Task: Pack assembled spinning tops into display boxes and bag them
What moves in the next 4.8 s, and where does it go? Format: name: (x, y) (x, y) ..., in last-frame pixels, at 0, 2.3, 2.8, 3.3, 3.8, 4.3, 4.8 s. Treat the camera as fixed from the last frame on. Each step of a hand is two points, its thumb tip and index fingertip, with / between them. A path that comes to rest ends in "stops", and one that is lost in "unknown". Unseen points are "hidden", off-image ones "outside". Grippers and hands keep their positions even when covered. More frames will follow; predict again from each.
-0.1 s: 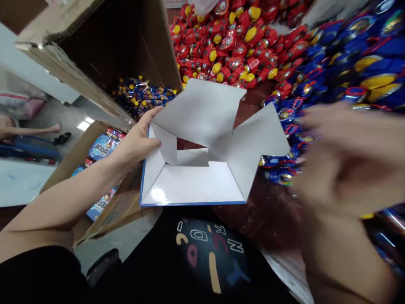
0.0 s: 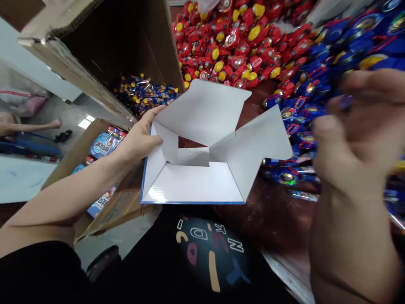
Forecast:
white and blue display box: (199, 152) (220, 128) (220, 106) (206, 125) (219, 97) (218, 111) (218, 122)
left hand: (164, 141)/(165, 106) (176, 171)/(170, 153) (188, 138)/(192, 139) unknown

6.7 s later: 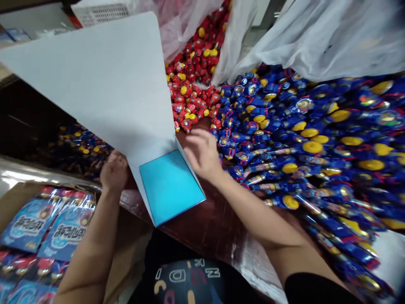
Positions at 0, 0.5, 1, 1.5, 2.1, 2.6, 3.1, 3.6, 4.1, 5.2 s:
red spinning top launcher: hidden hidden hidden hidden (192, 180) (202, 176) (187, 177) (190, 180) (190, 184) (166, 163)
small blue tube with yellow cap: hidden hidden hidden hidden (142, 151) (151, 168) (168, 195) (167, 192) (168, 193) hidden

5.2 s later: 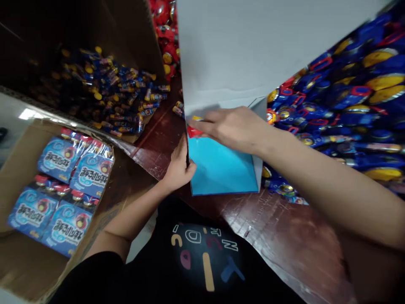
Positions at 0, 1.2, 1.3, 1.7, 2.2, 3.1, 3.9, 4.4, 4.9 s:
red spinning top launcher: hidden (233, 166) (235, 171) (228, 186) (238, 163) (195, 151) (206, 144) stops
red spinning top launcher: hidden hidden hidden hidden hidden hidden hidden (302, 156) (267, 189)
small blue tube with yellow cap: hidden (194, 166) (197, 171) (206, 187) (195, 166) hidden hidden hidden hidden
small blue tube with yellow cap: hidden hidden hidden hidden hidden hidden (142, 120) (186, 177) (217, 187)
left hand: (190, 161)/(186, 135) (203, 174)/(209, 164) (204, 178)/(209, 168) (198, 187)/(211, 184) (196, 173)/(203, 159) (183, 127)/(191, 114) (146, 125)/(143, 116) (186, 181)/(191, 166) (226, 191)/(227, 179)
right hand: (205, 127)/(189, 122) (227, 181)/(225, 155) (224, 187)/(220, 163) (220, 185)/(217, 174) (221, 173)/(224, 157) (196, 156)/(190, 145) (244, 101)/(244, 92) (310, 160)/(314, 136) (254, 181)/(265, 175)

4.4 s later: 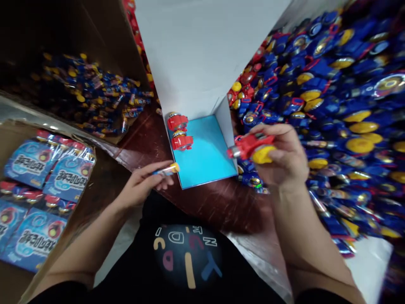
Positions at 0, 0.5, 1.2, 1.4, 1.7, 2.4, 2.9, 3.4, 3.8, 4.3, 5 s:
red spinning top launcher: (253, 148) (227, 174) (217, 179) (234, 161) (201, 171) (191, 162) stops
red spinning top launcher: hidden hidden hidden hidden hidden hidden (267, 126) (221, 191) (222, 184) (241, 198) (190, 194)
small blue tube with yellow cap: (166, 171) (193, 178) (195, 178) (198, 162) (187, 168) hidden hidden hidden hidden hidden hidden
small blue tube with yellow cap: hidden hidden hidden hidden hidden hidden (158, 149) (187, 184) (186, 182) (199, 197) (185, 177)
left hand: (166, 174)/(172, 162) (200, 181)/(202, 171) (189, 186)/(197, 180) (184, 169)/(181, 142) (184, 146)/(191, 136) (146, 108)/(139, 111) (154, 152)/(164, 135) (196, 192)/(198, 182) (194, 188)/(197, 176) (206, 213)/(209, 186) (185, 167)/(195, 152)
right hand: (260, 151)/(262, 133) (220, 170)/(228, 164) (219, 179)/(214, 161) (228, 173)/(231, 147) (211, 175)/(191, 172) (227, 106)/(228, 89) (272, 123)/(261, 109) (213, 198)/(211, 185) (225, 204)/(238, 167) (236, 212)/(247, 177) (200, 193)/(185, 185)

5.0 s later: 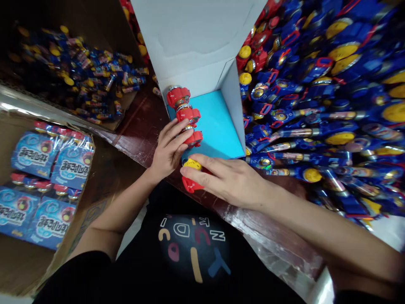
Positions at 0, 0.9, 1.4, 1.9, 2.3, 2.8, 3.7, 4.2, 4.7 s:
red spinning top launcher: (192, 176) (197, 154) stops
red spinning top launcher: hidden hidden hidden (374, 36) (263, 164) (273, 164) (252, 147) stops
small blue tube with yellow cap: hidden hidden hidden (143, 110) (205, 157) (206, 155) (226, 154) (236, 153) hidden
left hand: (186, 147)/(195, 129) (168, 128)/(174, 112) (117, 107)/(118, 105) (142, 113)/(139, 98) (232, 170)/(231, 160) (233, 174)/(233, 155) (152, 116)/(152, 98) (133, 89)/(138, 80) (144, 97)/(137, 84)
right hand: (203, 174)/(186, 166) (195, 166)/(187, 143) (241, 56)/(258, 49) (386, 19)/(345, 1) (250, 172)/(249, 156) (296, 213)/(287, 122) (252, 135)/(245, 105) unknown

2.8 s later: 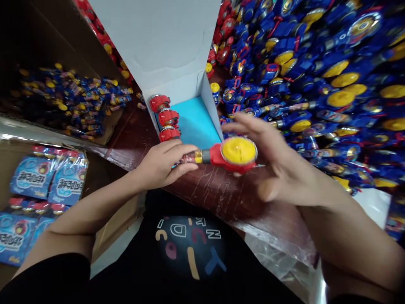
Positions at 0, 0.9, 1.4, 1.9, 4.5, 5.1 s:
red spinning top launcher: (233, 155) (224, 144) stops
small blue tube with yellow cap: (189, 157) (208, 154) (217, 153) hidden hidden hidden
small blue tube with yellow cap: hidden hidden hidden (122, 109) (203, 145) hidden
left hand: (198, 167)/(199, 151) (135, 130)/(134, 115) (120, 109)/(124, 101) (127, 115)/(120, 105) (148, 93)/(153, 94) (128, 98)/(136, 99)
right hand: (236, 186)/(223, 119) (222, 134)/(212, 111) unknown

